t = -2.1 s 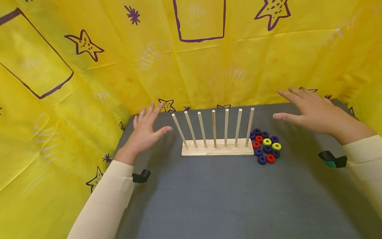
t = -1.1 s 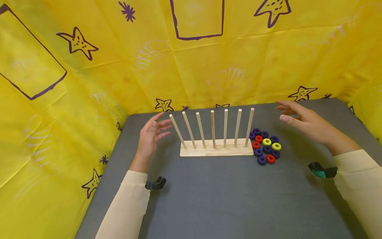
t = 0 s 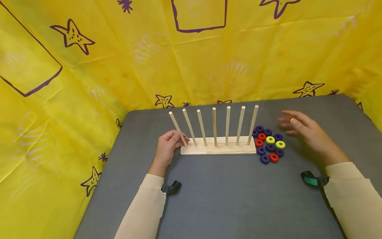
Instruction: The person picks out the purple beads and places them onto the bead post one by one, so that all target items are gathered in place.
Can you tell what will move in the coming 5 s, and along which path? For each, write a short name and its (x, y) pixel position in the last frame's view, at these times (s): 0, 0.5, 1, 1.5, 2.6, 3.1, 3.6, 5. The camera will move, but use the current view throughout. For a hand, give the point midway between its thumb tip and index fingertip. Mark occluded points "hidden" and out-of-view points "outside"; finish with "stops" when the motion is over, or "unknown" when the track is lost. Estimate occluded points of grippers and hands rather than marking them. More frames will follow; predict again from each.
purple ring bead: (278, 137) (278, 137) (278, 136) (279, 135) (281, 128) (279, 126) (275, 125) (266, 105)
right hand: (285, 115) (279, 130) (278, 134) (277, 134) (279, 129) (277, 127) (273, 127) (265, 108)

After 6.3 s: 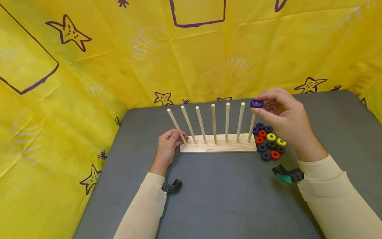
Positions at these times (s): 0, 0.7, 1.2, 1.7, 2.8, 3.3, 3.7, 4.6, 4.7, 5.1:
purple ring bead: (257, 104) (249, 140) stops
purple ring bead: (269, 129) (269, 129) (269, 129) (269, 129) (269, 129) (269, 128) (269, 128) (270, 125) (270, 125) (271, 121)
right hand: (255, 107) (255, 107) (264, 99) (271, 94) (267, 113) (266, 124) (267, 126) (267, 127) (267, 126) (269, 122)

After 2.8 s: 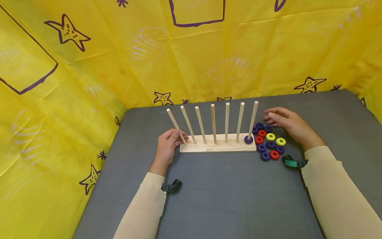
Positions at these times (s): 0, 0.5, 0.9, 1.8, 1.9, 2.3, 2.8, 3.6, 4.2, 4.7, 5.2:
purple ring bead: (268, 129) (268, 128) (268, 127) (269, 125) (270, 124) (271, 121) (271, 114) (270, 102) (264, 98) (257, 101) (252, 111)
right hand: (267, 113) (266, 124) (266, 126) (267, 127) (266, 126) (269, 121) (267, 115) (268, 103) (262, 100) (255, 104) (253, 108)

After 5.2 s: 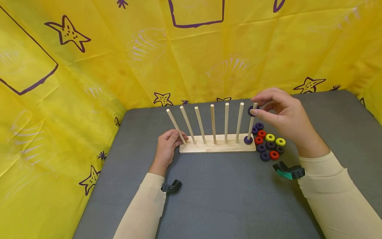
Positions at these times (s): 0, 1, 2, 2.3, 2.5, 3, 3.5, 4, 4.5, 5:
purple ring bead: (252, 111) (249, 137) stops
purple ring bead: (259, 126) (259, 126) (259, 126) (259, 126) (259, 126) (259, 126) (260, 125) (261, 124) (263, 120) (263, 110)
right hand: (253, 108) (264, 98) (271, 98) (269, 105) (266, 111) (260, 122) (259, 124) (259, 123) (261, 119) (260, 111)

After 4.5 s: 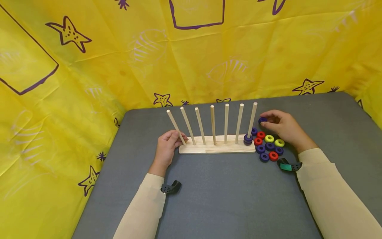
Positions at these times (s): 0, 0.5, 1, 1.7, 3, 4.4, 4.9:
purple ring bead: (263, 121) (262, 111) (260, 104) (263, 98) (254, 106) (249, 134) (249, 134)
right hand: (260, 120) (259, 112) (258, 105) (263, 101) (254, 109) (267, 96) (260, 105)

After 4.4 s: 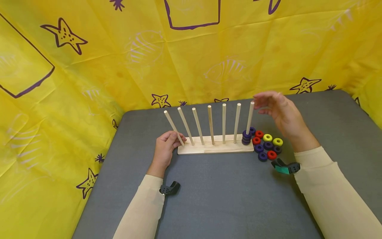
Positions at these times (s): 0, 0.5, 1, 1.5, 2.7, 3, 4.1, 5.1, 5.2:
purple ring bead: (252, 130) (252, 130) (252, 130) (252, 130) (259, 121) (261, 121) (265, 103) (257, 103) (257, 102)
right hand: (264, 95) (258, 104) (254, 116) (251, 126) (257, 120) (260, 118) (264, 104) (257, 105) (256, 105)

